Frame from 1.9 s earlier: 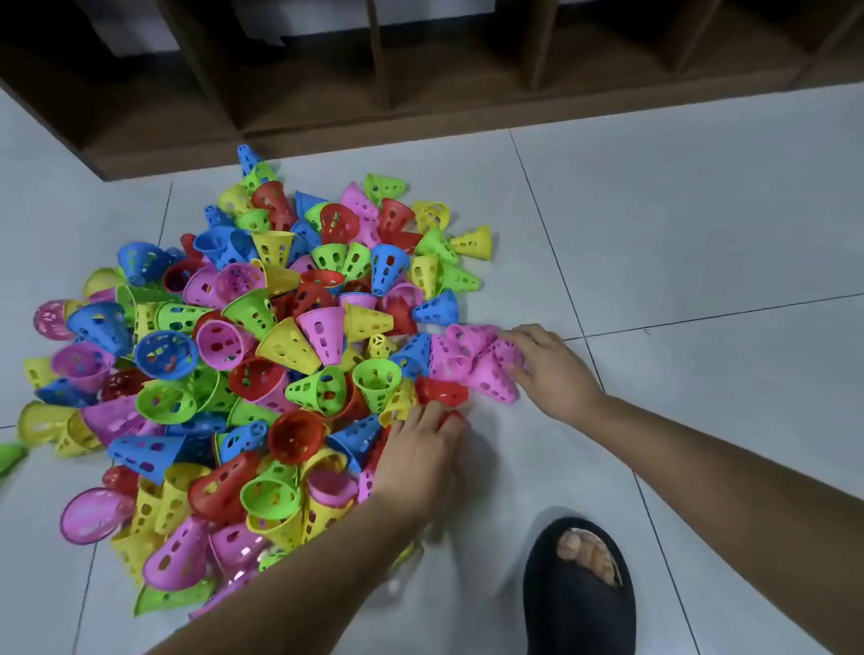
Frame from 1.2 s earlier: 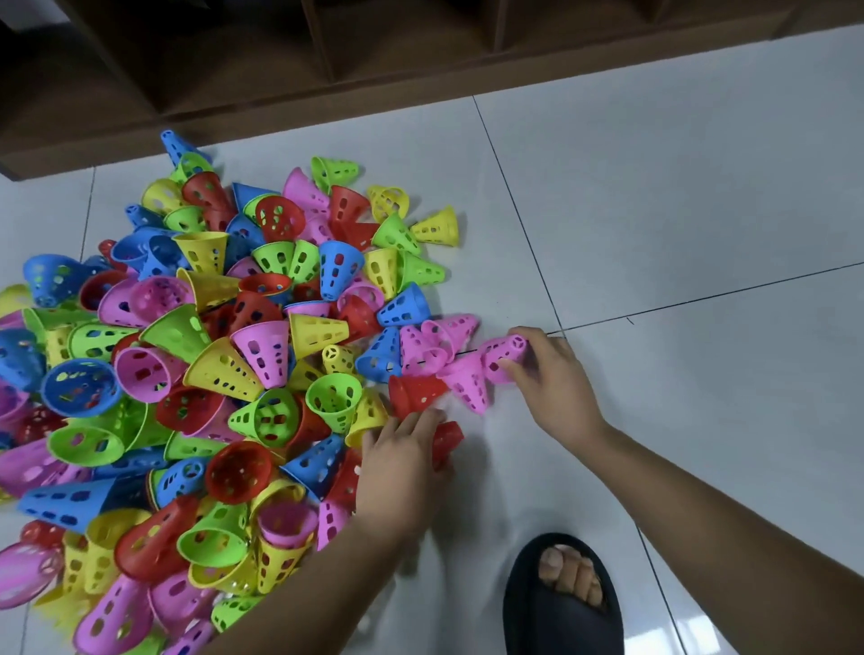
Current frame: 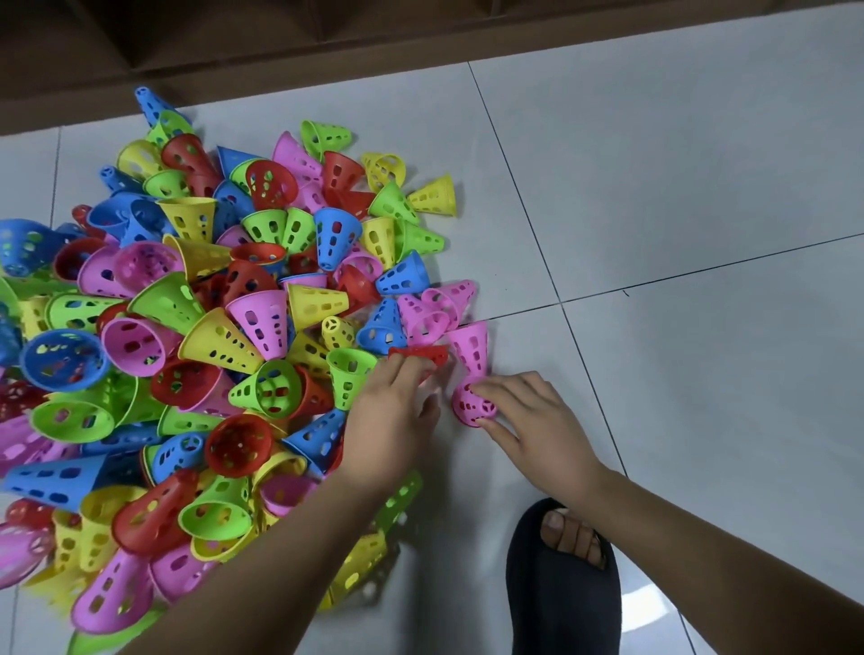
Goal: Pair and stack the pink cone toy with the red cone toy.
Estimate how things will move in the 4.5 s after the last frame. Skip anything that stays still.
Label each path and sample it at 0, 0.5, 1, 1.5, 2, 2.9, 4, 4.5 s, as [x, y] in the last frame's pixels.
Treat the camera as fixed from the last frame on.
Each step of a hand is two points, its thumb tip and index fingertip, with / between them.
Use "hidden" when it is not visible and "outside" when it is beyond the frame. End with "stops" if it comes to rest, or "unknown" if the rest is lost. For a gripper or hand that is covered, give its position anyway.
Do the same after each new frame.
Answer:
pink cone toy: [470, 346] [468, 340] [486, 333] [545, 376] [517, 402] [494, 375] [493, 356] hidden
red cone toy: [421, 357] [433, 364] [436, 355] [496, 403] [475, 418] hidden hidden hidden
yellow cone toy: [365, 391] [365, 391] [365, 391] [365, 391] [365, 391] [447, 373] [464, 381] [498, 360]
pink cone toy: [452, 298] [452, 298] [452, 298] [452, 298] [452, 298] [452, 298] [486, 277] [543, 319]
left hand: [427, 401]/[427, 374] [435, 374]/[414, 350] [442, 371]/[420, 340] [510, 423]/[488, 388] [454, 418]/[450, 392] [445, 368]/[444, 350] [486, 399]/[452, 350] [517, 370]/[494, 330]
right hand: [483, 417]/[476, 387] [466, 364]/[496, 325] [478, 354]/[496, 321] [533, 402]/[569, 356] [521, 426]/[511, 375] [492, 388]/[499, 360] [471, 273]/[499, 256] [520, 354]/[560, 290]

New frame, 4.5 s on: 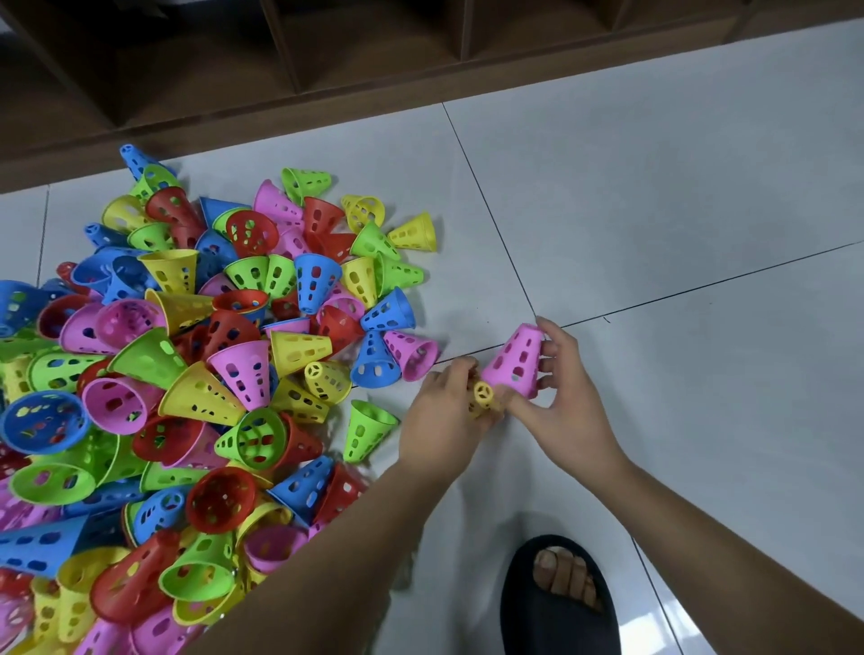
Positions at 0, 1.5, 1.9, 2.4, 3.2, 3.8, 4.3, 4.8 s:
pink cone toy: [517, 359] [464, 411] [464, 411] hidden hidden hidden hidden hidden
pink cone toy: [412, 354] [412, 353] [472, 341] [481, 403] [471, 395] [455, 391] [457, 391] hidden
green cone toy: [367, 429] [354, 423] [373, 397] [436, 408] [410, 405] [412, 397] [449, 358] [448, 396]
left hand: [499, 407]/[474, 367] [391, 432]/[352, 397] [407, 409]/[372, 362] [460, 409]/[457, 381] [410, 416]/[397, 384] [421, 403]/[411, 379] [456, 359]/[443, 329] [414, 423]/[406, 384]
right hand: [499, 394]/[535, 327] [416, 377]/[429, 333] [463, 372]/[474, 340] [466, 424]/[474, 389] [462, 418]/[473, 377] [446, 413]/[455, 369] [438, 402]/[452, 363] [471, 441]/[479, 411]

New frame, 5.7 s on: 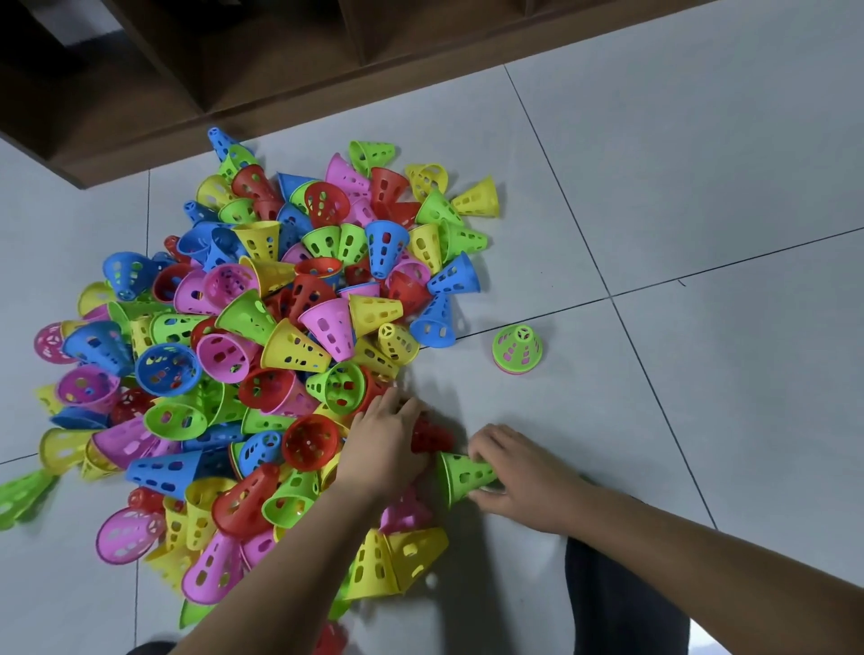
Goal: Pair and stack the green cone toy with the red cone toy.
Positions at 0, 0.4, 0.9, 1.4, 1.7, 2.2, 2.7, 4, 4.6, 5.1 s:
red cone toy: [429, 434] [465, 348] [530, 314] [511, 356] hidden hidden hidden hidden hidden hidden
green cone toy: [466, 477] [538, 386] [610, 331] [530, 333] [517, 351] [517, 351] [517, 351] hidden hidden hidden
blue cone toy: [373, 434] [373, 434] [373, 434] [373, 434] [379, 438] [389, 444] [390, 441] [528, 336] hidden hidden
yellow cone toy: [416, 554] [416, 554] [416, 554] [416, 554] [416, 554] [416, 554] [409, 580] [585, 307] [520, 353] [520, 353]
pink cone toy: [405, 513] [405, 513] [405, 513] [405, 513] [405, 513] [405, 513] [405, 513] [405, 513] [405, 513] [413, 435]
yellow cone toy: hidden hidden hidden hidden hidden hidden hidden [351, 472] [356, 464] [360, 457]
left hand: [425, 448]/[426, 405] [479, 368]/[454, 347] [543, 330]/[519, 303] [469, 397]/[459, 364] [413, 428]/[406, 394] [393, 463]/[379, 423] [401, 455]/[382, 421] [543, 353]/[529, 321] [396, 428]/[381, 405] [370, 453]/[350, 439]
right hand: [475, 494]/[482, 466] [536, 414]/[557, 387] [601, 357]/[627, 333] [528, 345]/[556, 312] [522, 350]/[543, 311] [435, 572]/[416, 526] [441, 582]/[427, 547] [625, 320]/[635, 303] [527, 355]/[524, 338] [421, 479]/[405, 438]

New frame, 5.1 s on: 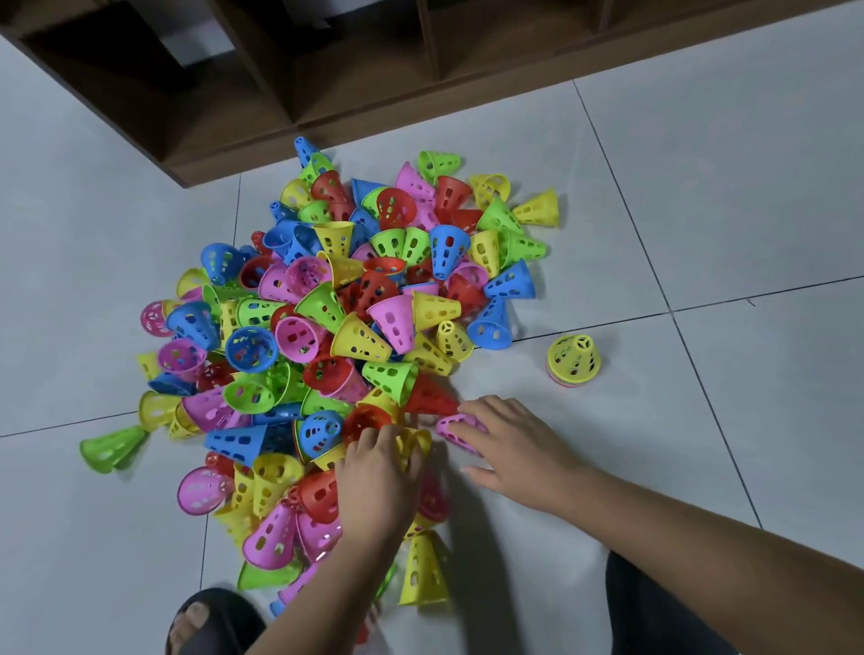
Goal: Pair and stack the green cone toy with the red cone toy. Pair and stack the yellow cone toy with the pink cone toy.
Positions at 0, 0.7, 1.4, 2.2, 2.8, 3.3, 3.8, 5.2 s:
pink cone toy: [460, 431] [520, 428] [573, 342] hidden hidden hidden hidden hidden
yellow cone toy: [412, 443] [461, 448] [481, 411] [578, 354] [573, 357] [573, 357] [573, 357] hidden
green cone toy: [391, 380] [391, 380] [391, 380] [391, 380] [417, 385] [423, 385] [467, 363] [575, 357]
red cone toy: [431, 397] [431, 397] [431, 397] [431, 397] [431, 397] [449, 400] [501, 389] hidden
left hand: [422, 440]/[403, 426] [478, 440]/[454, 419] [493, 404]/[480, 371] [581, 369]/[573, 332] [413, 386]/[401, 366] [419, 376]/[400, 358] [453, 347]/[450, 352] [517, 400]/[503, 373]
right hand: [468, 470]/[455, 430] [540, 461]/[529, 419] [554, 368]/[570, 328] [587, 425]/[599, 413] [470, 426]/[470, 383] [458, 424]/[461, 389] [485, 412]/[504, 384] [544, 457]/[559, 441]

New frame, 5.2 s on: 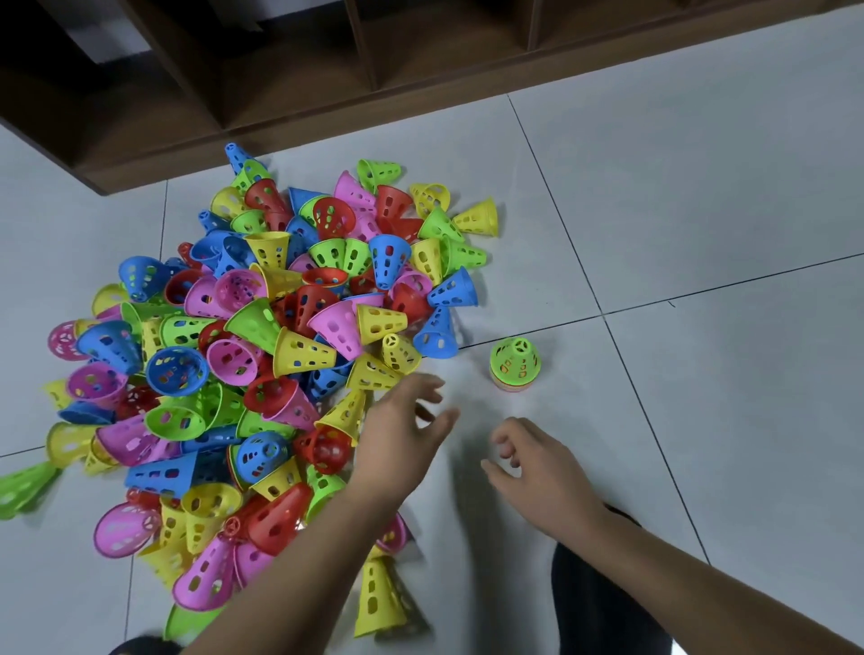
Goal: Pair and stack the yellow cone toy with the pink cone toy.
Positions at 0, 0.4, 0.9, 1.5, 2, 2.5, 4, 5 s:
yellow cone toy with pink cone nested inside: [389, 535] [389, 535] [370, 530] [444, 459] [441, 456] [500, 369] hidden hidden
yellow cone toy: [379, 598] [379, 598] [378, 599] [392, 556] [395, 450] [431, 351] [514, 358] [514, 358]
yellow cone toy: [326, 550] [326, 550] [326, 550] [326, 550] [326, 550] [326, 550] [326, 550] [405, 506]
green cone toy: [299, 610] [299, 610] [299, 610] [299, 610] [299, 610] [299, 610] [299, 610] [348, 575]
red cone toy: [278, 520] [278, 520] [278, 520] [278, 520] [278, 520] hidden [275, 531] [362, 455]
left hand: [457, 409]/[443, 383] [379, 519]/[366, 506] [395, 601]/[365, 573] [401, 546]/[379, 524] [406, 448]/[379, 419] [441, 347]/[410, 319] [318, 520]/[304, 495] [383, 573]/[343, 545]
right hand: [486, 464]/[500, 448] [391, 523]/[405, 494] [379, 535]/[393, 528] [480, 458]/[471, 436] [440, 479]/[440, 441] [498, 382]/[509, 350] [380, 520]/[390, 475] [443, 480]/[433, 478]

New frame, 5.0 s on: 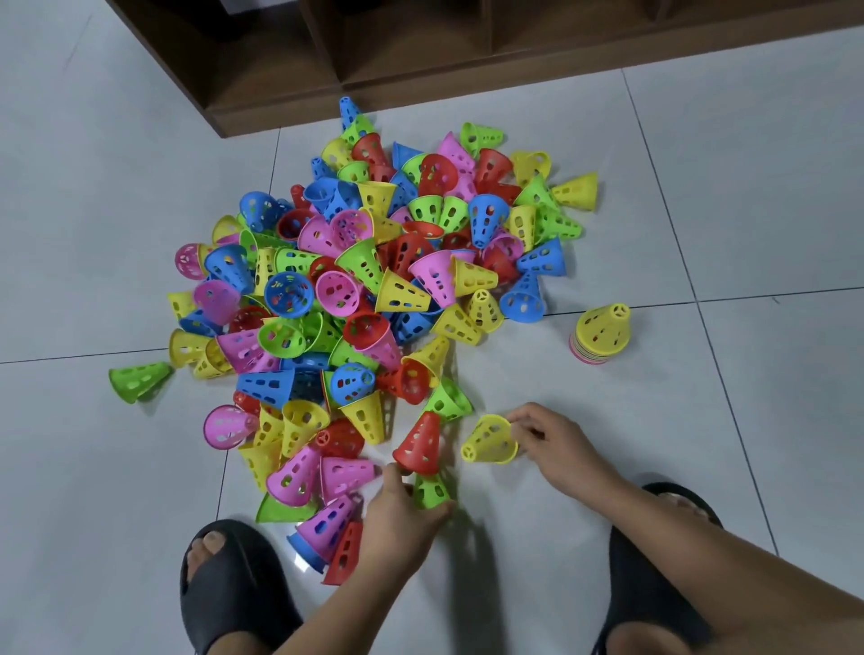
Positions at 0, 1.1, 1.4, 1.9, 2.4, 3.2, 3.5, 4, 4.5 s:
yellow cone toy: [490, 440] [516, 412] [571, 349] hidden hidden hidden hidden hidden hidden
green cone toy: [431, 492] [487, 423] [521, 380] [638, 300] [630, 318] [604, 322] stops
red cone toy: [420, 443] [420, 443] [420, 443] [420, 443] [420, 443] [445, 393] [445, 393] [454, 394] [547, 310]
green cone toy: [448, 400] [448, 400] [448, 400] [448, 400] [448, 400] [448, 400] [448, 400] [514, 347] [680, 254]
left hand: [454, 502]/[418, 471] [495, 448]/[484, 410] [528, 396]/[505, 363] [631, 315]/[606, 280] [619, 338]/[599, 307] [463, 398]/[443, 374] [466, 393]/[430, 375] [475, 403]/[447, 390] [566, 312]/[541, 292]
right hand: [516, 432]/[507, 428] [510, 432]/[491, 402] [553, 365]/[562, 334] [605, 344]/[631, 299] [648, 367]/[659, 314] [569, 362]/[569, 318] [491, 390]/[475, 368] [510, 380]/[496, 369] [607, 316]/[624, 289]

